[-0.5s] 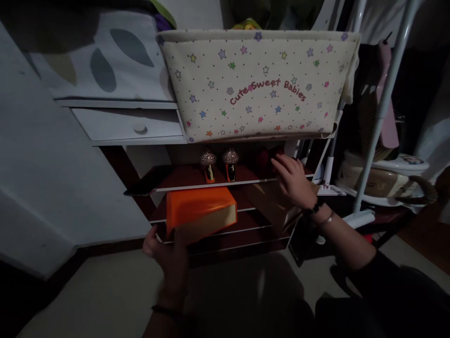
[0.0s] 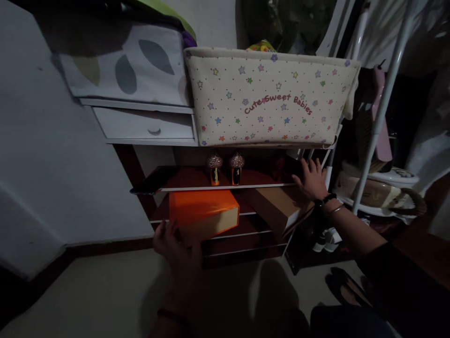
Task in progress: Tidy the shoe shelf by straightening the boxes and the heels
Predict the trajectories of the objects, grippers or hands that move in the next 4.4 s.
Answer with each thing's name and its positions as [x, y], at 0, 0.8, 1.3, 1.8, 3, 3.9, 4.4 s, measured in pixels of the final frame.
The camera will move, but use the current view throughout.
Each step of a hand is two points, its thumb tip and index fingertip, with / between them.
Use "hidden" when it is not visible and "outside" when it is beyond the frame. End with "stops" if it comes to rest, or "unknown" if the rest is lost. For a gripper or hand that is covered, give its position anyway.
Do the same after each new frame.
glittery gold high heel: [214, 168] [214, 168] [216, 167] [192, 180] [200, 177] stops
glittery gold high heel: [236, 167] [253, 170] [259, 167] stops
left hand: [194, 233]/[175, 219] [189, 235]/[172, 223] [186, 235]/[169, 225] [184, 236]/[166, 225] [218, 245]/[217, 237] [218, 260]/[219, 252] [228, 267]/[229, 260]
right hand: [294, 174]/[302, 158] [258, 176]/[260, 160] [215, 175]/[229, 158] [203, 183]/[187, 170] unknown

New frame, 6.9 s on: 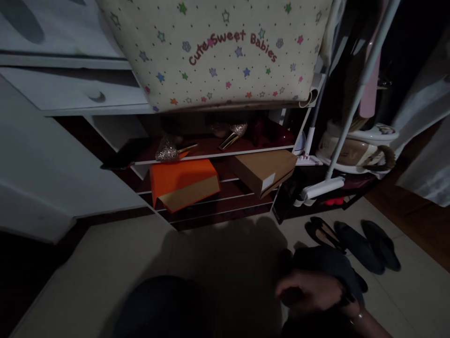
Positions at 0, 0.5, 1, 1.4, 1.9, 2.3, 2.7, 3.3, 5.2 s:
brown UGG shoe box: [266, 170] [266, 170] [266, 170] [266, 170] [266, 170] [266, 170] [266, 170] [261, 172] [269, 202]
right hand: [294, 322]/[277, 305] [236, 239]/[236, 235] unknown

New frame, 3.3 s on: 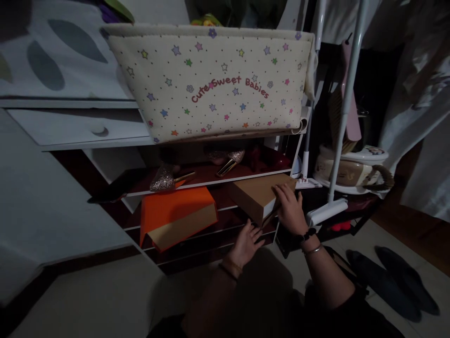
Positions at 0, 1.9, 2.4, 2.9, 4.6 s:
brown UGG shoe box: [262, 197] [273, 231] [261, 213] [250, 198] [255, 198]
left hand: [248, 220]/[256, 222] [239, 239]/[236, 230] unknown
right hand: [284, 207]/[275, 187] [304, 259]/[299, 248] [259, 231]/[268, 218] [270, 199]/[273, 188] [227, 231]/[215, 214]

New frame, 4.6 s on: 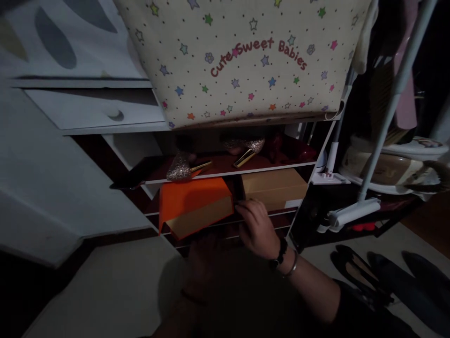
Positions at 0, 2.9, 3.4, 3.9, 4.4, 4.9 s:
left hand: [206, 234]/[209, 233] [153, 213]/[172, 215] [170, 203]/[180, 204] [170, 203]/[180, 203] [164, 205]/[149, 199] [188, 171]/[179, 175]
right hand: [245, 225]/[234, 207] [224, 226]/[229, 211] [220, 219]/[225, 200] [220, 222]/[227, 202] [247, 208]/[253, 190] [239, 146]/[244, 147]

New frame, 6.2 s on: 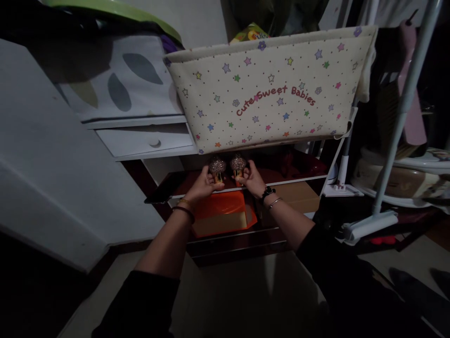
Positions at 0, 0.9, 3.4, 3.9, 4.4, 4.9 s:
dark red high heel: [286, 163] [286, 163] [269, 162] [269, 162] [272, 164] [272, 164]
dark red high heel: [310, 166] [310, 166] [287, 161] stops
left hand: [225, 187]/[216, 169] [224, 184]/[214, 167] [275, 173]/[260, 154] [275, 172]/[259, 154] [277, 183]/[257, 162] [264, 219]/[247, 198]
right hand: [233, 179]/[241, 161] [233, 183]/[242, 160] [282, 171]/[286, 153] [282, 171]/[286, 153] [287, 177]/[299, 159] [274, 217]/[274, 201]

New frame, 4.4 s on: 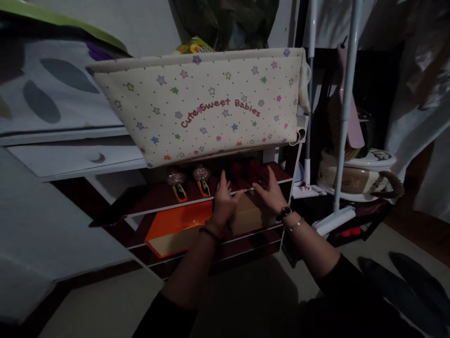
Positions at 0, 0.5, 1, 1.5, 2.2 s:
left hand: [244, 192]/[224, 172] [225, 233]/[211, 211] [210, 307]/[186, 219] [212, 309]/[183, 223] [236, 282]/[227, 282]
right hand: [252, 185]/[265, 166] [234, 230]/[239, 212] [238, 275]/[248, 197] [248, 279]/[253, 199] [246, 275]/[253, 266]

